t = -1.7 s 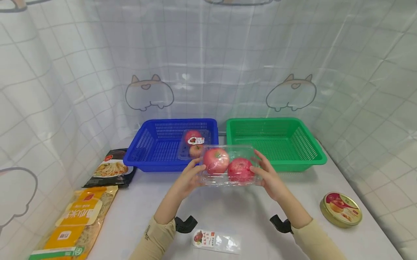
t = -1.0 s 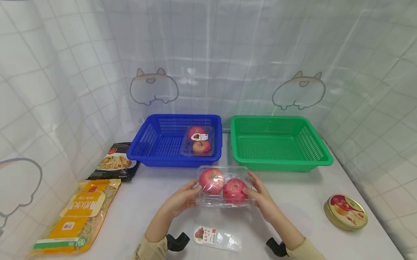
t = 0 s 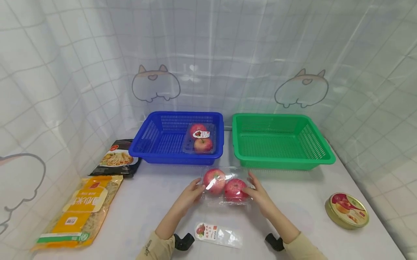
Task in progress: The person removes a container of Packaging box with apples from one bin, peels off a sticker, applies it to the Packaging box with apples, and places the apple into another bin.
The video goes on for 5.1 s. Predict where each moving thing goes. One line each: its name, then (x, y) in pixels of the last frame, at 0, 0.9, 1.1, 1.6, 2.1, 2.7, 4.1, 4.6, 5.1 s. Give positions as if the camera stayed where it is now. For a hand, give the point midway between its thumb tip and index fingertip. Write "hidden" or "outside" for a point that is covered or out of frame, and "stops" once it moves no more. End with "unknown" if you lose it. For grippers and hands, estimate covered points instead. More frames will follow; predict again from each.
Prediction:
white fruit label sticker: (207, 231) (208, 232) (208, 232) (209, 229) (211, 230) (215, 226) (225, 183) stops
glossy sticker backing sheet: (219, 235) (217, 238) (217, 237) (214, 234) (214, 237) (208, 230) (221, 233) stops
left hand: (197, 185) (202, 235) (201, 235) (204, 238) (196, 225) (200, 224) (213, 180) (214, 183) (218, 181)
right hand: (241, 182) (209, 238) (211, 239) (205, 233) (209, 229) (205, 231) (225, 175) (224, 173) (223, 179)

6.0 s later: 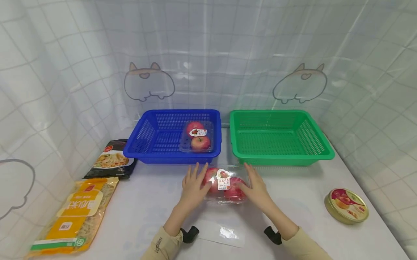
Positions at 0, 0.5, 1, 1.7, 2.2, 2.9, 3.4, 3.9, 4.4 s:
clear plastic box of two apples: (224, 186) (224, 185) (226, 187) (231, 193) (219, 188) (197, 162) (187, 156) (178, 147) (169, 141)
white fruit label sticker: (223, 180) (223, 180) (225, 181) (231, 187) (219, 179) (195, 155) (186, 150) (176, 141) (169, 135)
left hand: (203, 173) (196, 177) (197, 178) (203, 190) (190, 187) (171, 174) (162, 169) (152, 158) (145, 151)
right hand: (236, 174) (241, 181) (242, 179) (244, 173) (243, 163) (212, 162) (202, 156) (192, 146) (181, 139)

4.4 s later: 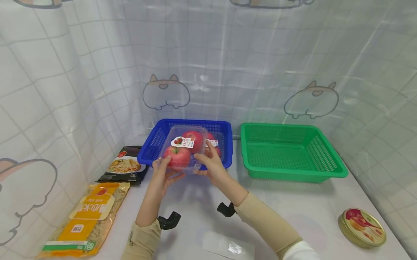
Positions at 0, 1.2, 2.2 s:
clear plastic box of two apples: (184, 149) (172, 139) (170, 143)
white fruit label sticker: (183, 142) (172, 133) (170, 137)
left hand: (160, 157) (132, 152) (136, 159)
right hand: (195, 147) (182, 137) (177, 140)

